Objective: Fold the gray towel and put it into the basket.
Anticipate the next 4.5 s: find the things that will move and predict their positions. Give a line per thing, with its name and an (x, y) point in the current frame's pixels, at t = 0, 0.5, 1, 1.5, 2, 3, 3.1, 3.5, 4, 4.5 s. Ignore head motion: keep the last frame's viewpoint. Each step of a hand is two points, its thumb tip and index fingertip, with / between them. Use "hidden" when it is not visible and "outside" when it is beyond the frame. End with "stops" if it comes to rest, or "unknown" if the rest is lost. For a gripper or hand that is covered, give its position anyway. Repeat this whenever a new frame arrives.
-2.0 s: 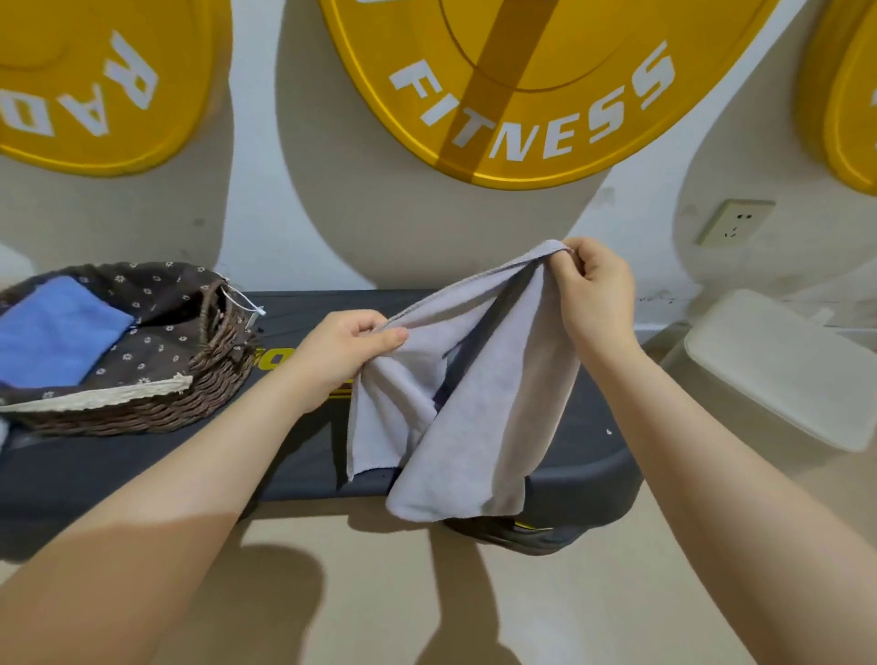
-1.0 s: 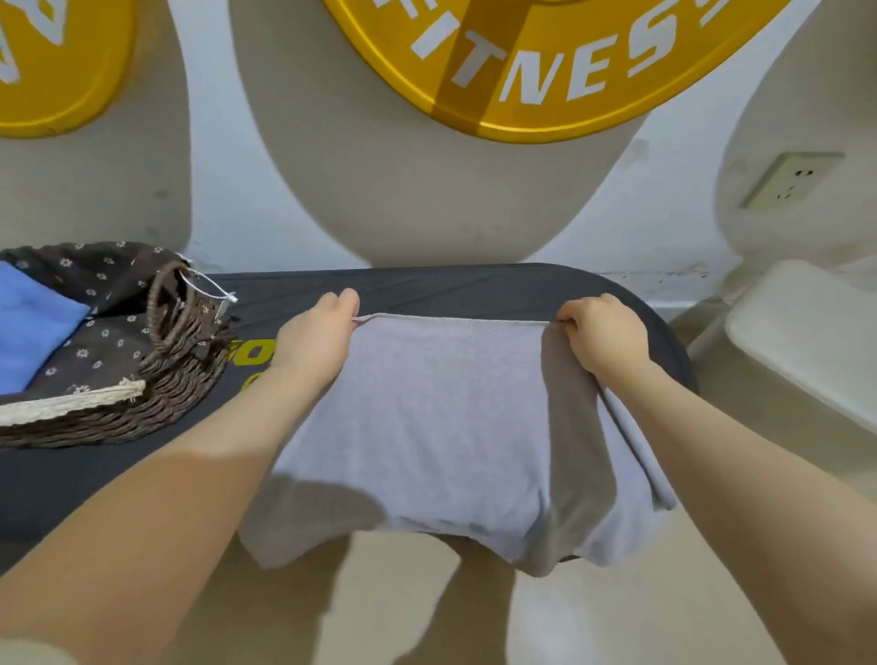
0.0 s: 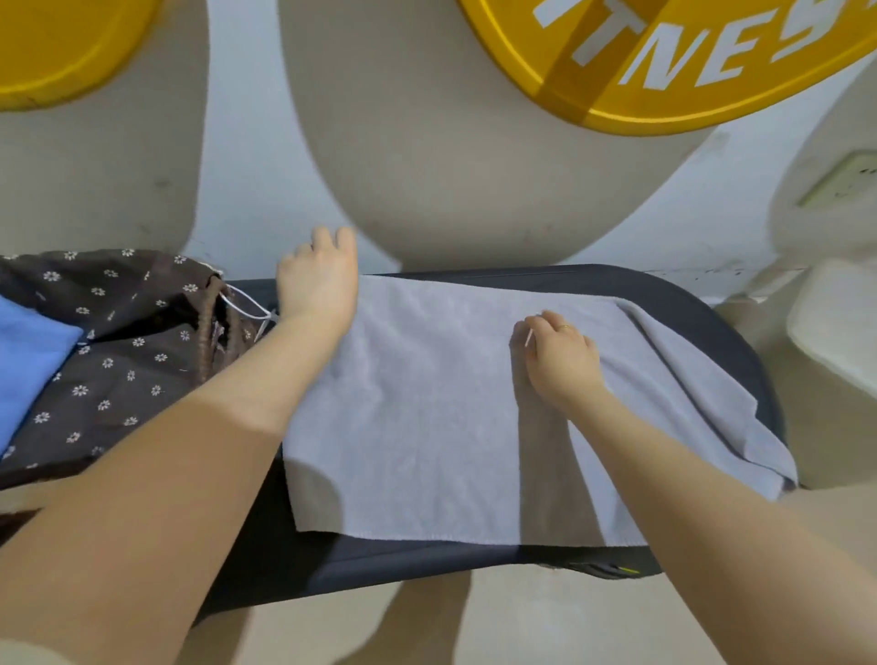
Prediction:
gray towel: (500, 418) (486, 391) (542, 394) (557, 391) (597, 390) (539, 362) (537, 359) (528, 419) (482, 450) (536, 436)
left hand: (320, 266)/(328, 239) (609, 371)/(614, 346) (696, 367)/(676, 314) (692, 350)/(665, 307) (743, 395)/(718, 343) (338, 444)/(310, 459) (356, 446)/(325, 462) (349, 441)/(333, 453) (262, 450)/(252, 468) (426, 465)/(427, 469)
right hand: (542, 343)/(527, 329) (725, 369)/(746, 371) (758, 332)/(725, 292) (747, 321)/(748, 277) (780, 398)/(777, 382) (358, 368)/(327, 357) (352, 374)/(316, 370) (399, 310)/(384, 304) (352, 251)/(324, 248) (490, 285)/(476, 286)

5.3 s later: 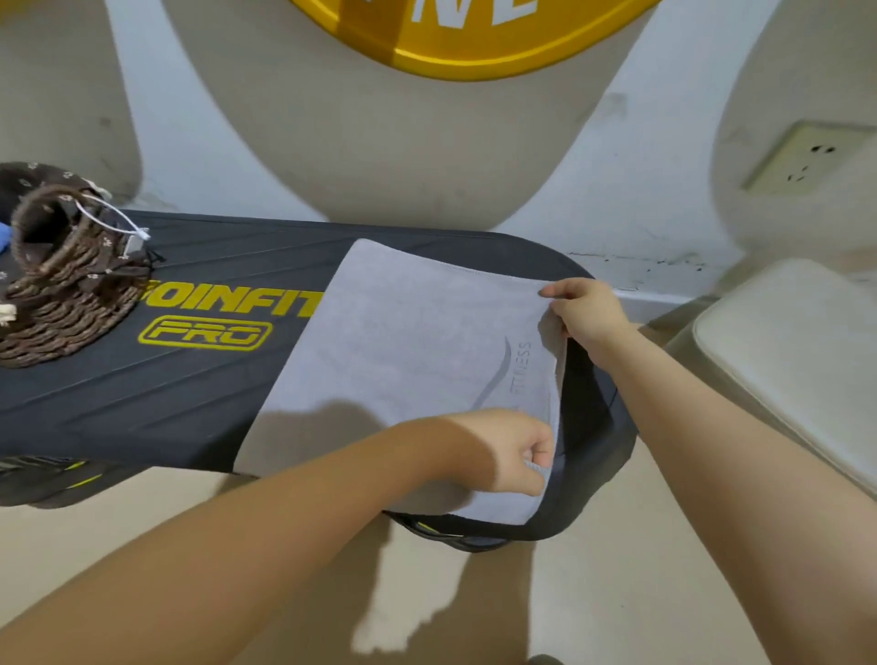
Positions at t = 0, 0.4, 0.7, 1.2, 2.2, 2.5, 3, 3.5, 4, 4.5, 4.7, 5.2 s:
gray towel: (418, 377) (422, 389) (426, 386) (427, 386) (392, 374) (395, 377) (398, 336) (383, 328) (378, 328) (384, 329) (385, 332) (370, 337)
left hand: (540, 472)/(545, 467) (501, 354)/(514, 362) (400, 249)/(415, 230) (380, 250)/(356, 260) (303, 243)/(295, 246) (308, 241)/(294, 246) (306, 204)/(298, 196) (322, 355)/(308, 349) (293, 437)/(300, 388) (236, 420)/(280, 407) (236, 423)/(274, 413) (238, 447)/(245, 432)
right hand: (560, 300)/(539, 291) (572, 296)/(570, 285) (559, 288)/(561, 310) (551, 292)/(549, 290) (483, 240)/(482, 246) (490, 237)/(488, 246) (511, 210)/(512, 202) (504, 308)/(511, 314) (485, 380)/(492, 397) (521, 373)/(526, 375) (504, 393)/(510, 401) (466, 434)/(481, 423)

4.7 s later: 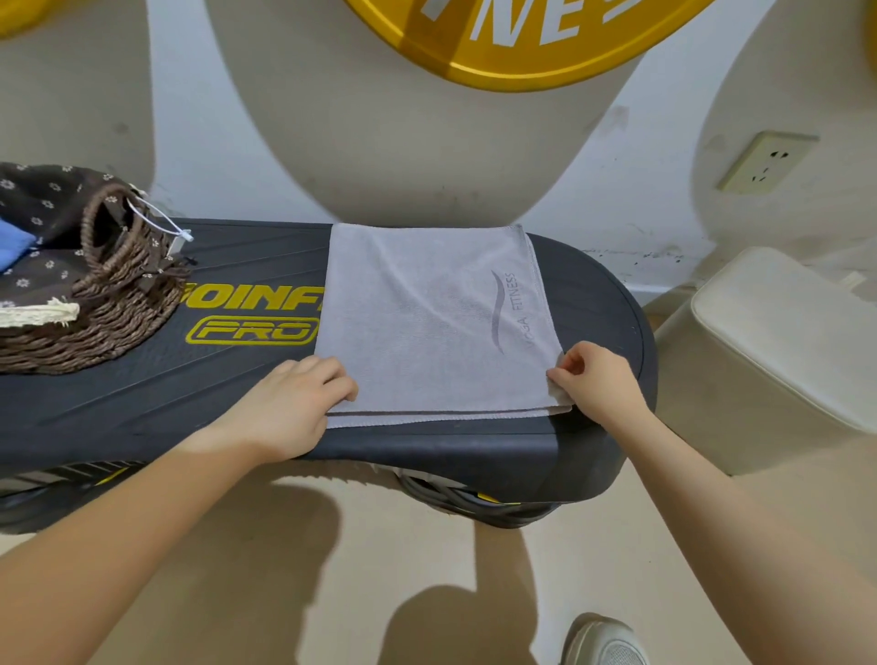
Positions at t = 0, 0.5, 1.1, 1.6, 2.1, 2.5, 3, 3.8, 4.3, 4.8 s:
gray towel: (438, 319) (429, 323) (428, 311) (419, 304) (426, 352) (430, 330) (427, 325) (429, 322) stops
left hand: (304, 413)/(344, 400) (317, 433)/(319, 419) (309, 395)/(320, 380) (314, 368)/(321, 347) (290, 385)/(266, 398) (322, 283)/(345, 295) (326, 255)/(327, 275) (349, 262)/(332, 225) (387, 333)/(344, 272) (461, 317)/(430, 270)
right hand: (552, 367)/(560, 373) (529, 402)/(539, 393) (546, 375)/(547, 366) (552, 356)/(530, 320) (544, 382)/(554, 399) (524, 277)/(534, 310) (507, 284)/(508, 269) (519, 269)/(531, 264) (472, 306)/(484, 270) (540, 302)/(550, 296)

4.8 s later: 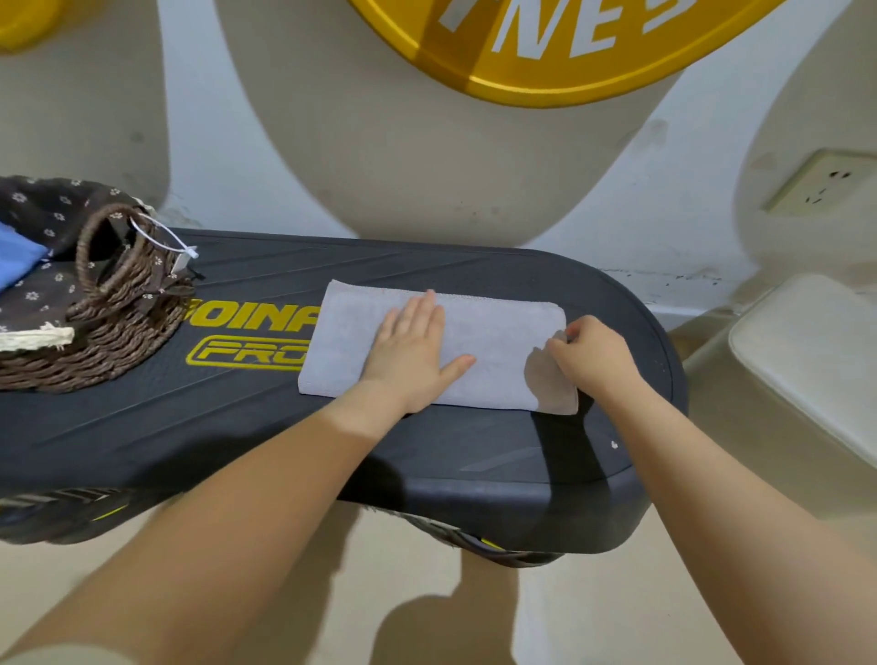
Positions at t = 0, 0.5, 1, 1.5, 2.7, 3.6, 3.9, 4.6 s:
gray towel: (441, 347) (434, 345) (393, 339) (386, 341) (404, 336) (437, 340) (437, 340) (404, 329)
left hand: (469, 349)/(439, 295) (525, 390)/(502, 312) (406, 305)/(416, 287) (407, 320)/(421, 336) (374, 298)/(354, 304) (466, 371)/(446, 300) (470, 396)/(437, 295) (401, 408)/(402, 312)
right hand: (556, 335)/(568, 327) (520, 357)/(538, 362) (423, 320)/(432, 306) (416, 319)/(426, 290) (383, 368)/(411, 302) (454, 301)/(470, 295) (453, 321)/(453, 326) (434, 337)/(443, 339)

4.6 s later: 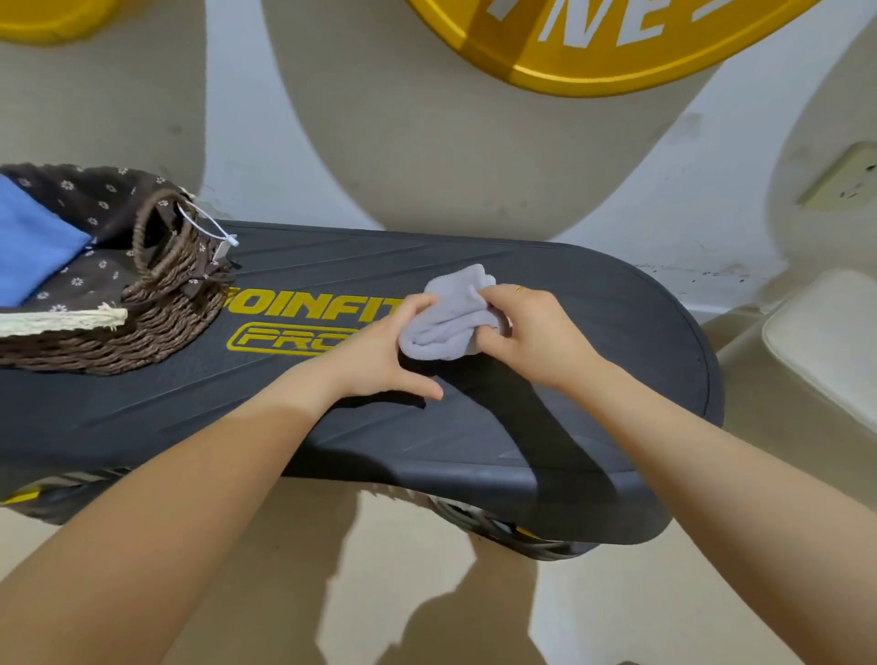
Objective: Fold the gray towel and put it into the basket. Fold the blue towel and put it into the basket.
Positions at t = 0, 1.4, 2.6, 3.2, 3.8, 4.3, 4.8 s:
gray towel: (452, 315) outside stops
left hand: (446, 394)/(445, 301) outside (96, 118)/(88, 126) unknown
right hand: (482, 324)/(489, 326) (36, 216)/(65, 208) (261, 163)/(249, 164) unknown

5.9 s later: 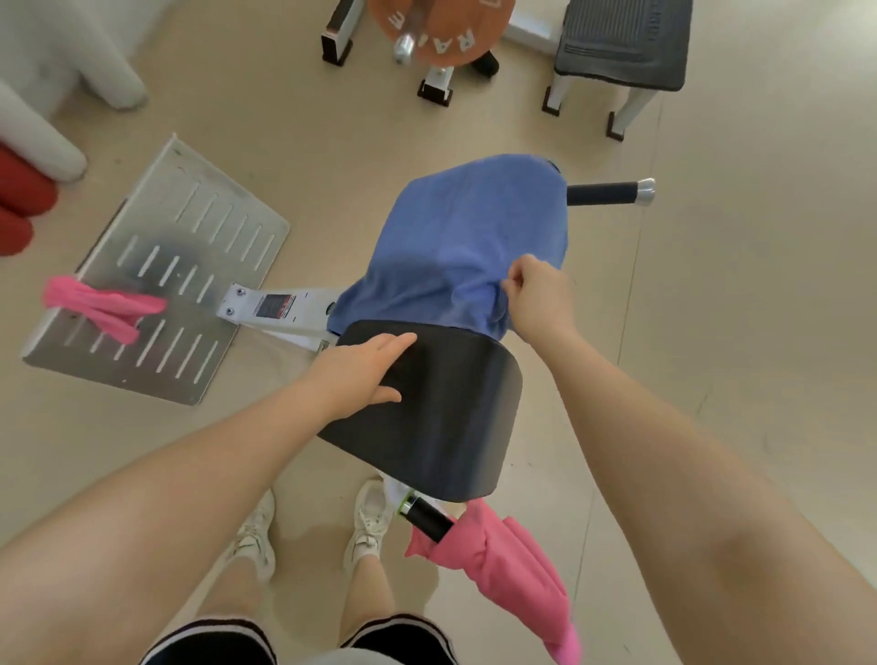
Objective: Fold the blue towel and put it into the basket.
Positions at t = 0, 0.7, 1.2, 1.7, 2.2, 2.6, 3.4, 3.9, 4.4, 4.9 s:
blue towel: (459, 247) (2, 569) outside outside hidden hidden outside outside outside outside
left hand: (404, 388)/(412, 324) outside unknown
right hand: (519, 281)/(514, 287) outside unknown

